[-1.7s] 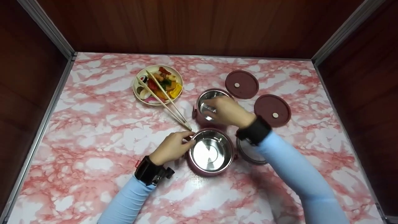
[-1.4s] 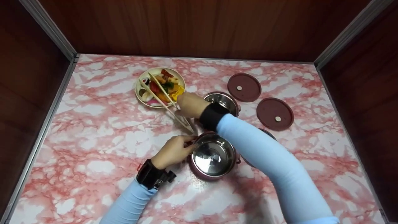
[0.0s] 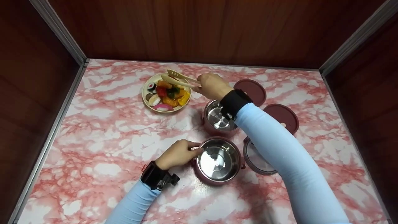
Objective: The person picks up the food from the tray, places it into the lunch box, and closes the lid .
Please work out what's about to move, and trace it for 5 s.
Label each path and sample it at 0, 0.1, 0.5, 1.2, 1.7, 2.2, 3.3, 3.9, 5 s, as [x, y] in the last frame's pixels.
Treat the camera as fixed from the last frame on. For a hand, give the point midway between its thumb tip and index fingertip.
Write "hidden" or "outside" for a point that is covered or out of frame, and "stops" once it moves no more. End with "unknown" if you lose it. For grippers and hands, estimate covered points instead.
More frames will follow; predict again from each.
cream plastic tongs: [194, 84] [192, 86] [190, 88] [192, 86] [200, 82] [223, 93] [264, 163] [253, 161] [256, 160]
breaded fried chicken piece: [165, 85] [165, 85] [164, 84] [162, 84] [165, 79] [183, 75] [218, 145] [211, 151] [213, 152]
right hand: [199, 87] [198, 89] [195, 91] [199, 89] [206, 88] [231, 98] [278, 169] [264, 162] [272, 165]

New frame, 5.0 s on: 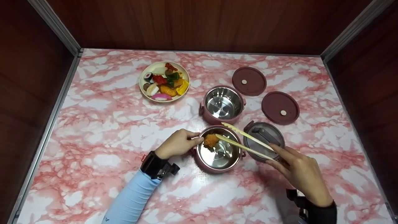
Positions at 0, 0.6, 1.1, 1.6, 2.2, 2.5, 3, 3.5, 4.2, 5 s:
cream plastic tongs: [256, 147] [250, 123] [212, 89] [199, 84] [195, 80] [196, 77] [197, 76] [199, 74] [191, 76] [196, 72]
right hand: [272, 152] [263, 127] [221, 91] [205, 87] [205, 77] [207, 75] [208, 73] [210, 73] [202, 74] [209, 70]

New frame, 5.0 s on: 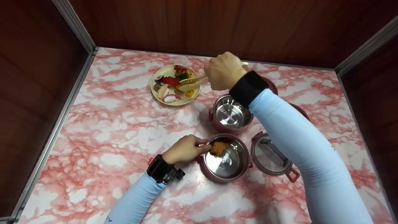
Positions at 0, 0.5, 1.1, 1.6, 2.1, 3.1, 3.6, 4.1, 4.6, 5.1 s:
cream plastic tongs: [208, 78] [210, 80] [204, 82] [204, 79] [204, 76] [205, 82] [206, 81] [210, 75] [244, 75] [293, 108]
golden chicken wing: [182, 89] [184, 91] [182, 89] [181, 89] [179, 84] [178, 87] [177, 84] [179, 80] [192, 77] [229, 92]
right hand: [221, 77] [222, 79] [214, 80] [215, 79] [213, 77] [211, 79] [210, 75] [219, 72] [249, 78] [302, 110]

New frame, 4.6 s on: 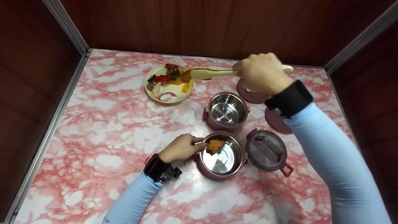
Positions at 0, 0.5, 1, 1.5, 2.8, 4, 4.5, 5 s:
cream plastic tongs: [236, 72] [284, 103] [270, 151] [266, 156] [271, 129] [211, 88] [199, 88] [198, 88]
golden chicken wing: [186, 76] [223, 89] [217, 144] [216, 158] stops
right hand: [242, 75] [293, 105] [280, 151] [270, 153] [282, 130] [214, 88] [203, 89] [202, 89]

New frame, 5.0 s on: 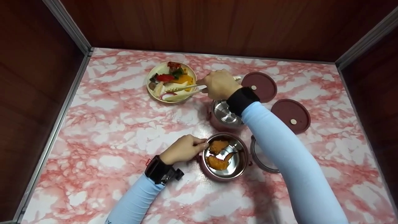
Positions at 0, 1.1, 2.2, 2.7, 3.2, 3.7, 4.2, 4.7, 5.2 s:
cream plastic tongs: [200, 88] [261, 121] [278, 165] [269, 155] [277, 147] [273, 111] [249, 96] [202, 81] [183, 80]
pink and white fish cake slice: [168, 96] [217, 107] [228, 163] [228, 172] stops
right hand: [205, 88] [272, 121] [283, 163] [277, 156] [277, 148] [282, 115] [255, 98] [210, 75] [191, 73]

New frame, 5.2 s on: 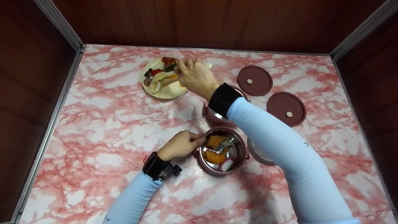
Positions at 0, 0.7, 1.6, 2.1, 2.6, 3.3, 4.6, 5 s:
cream plastic tongs: [178, 75] [178, 78] [215, 75] [267, 110] [277, 148] [271, 148] stops
pale nigiri sushi piece: [155, 86] [160, 89] [174, 75] [218, 96] [226, 132] [220, 151] stops
right hand: [186, 68] [187, 75] [224, 79] [279, 111] [289, 147] [284, 144] [277, 137] [283, 139]

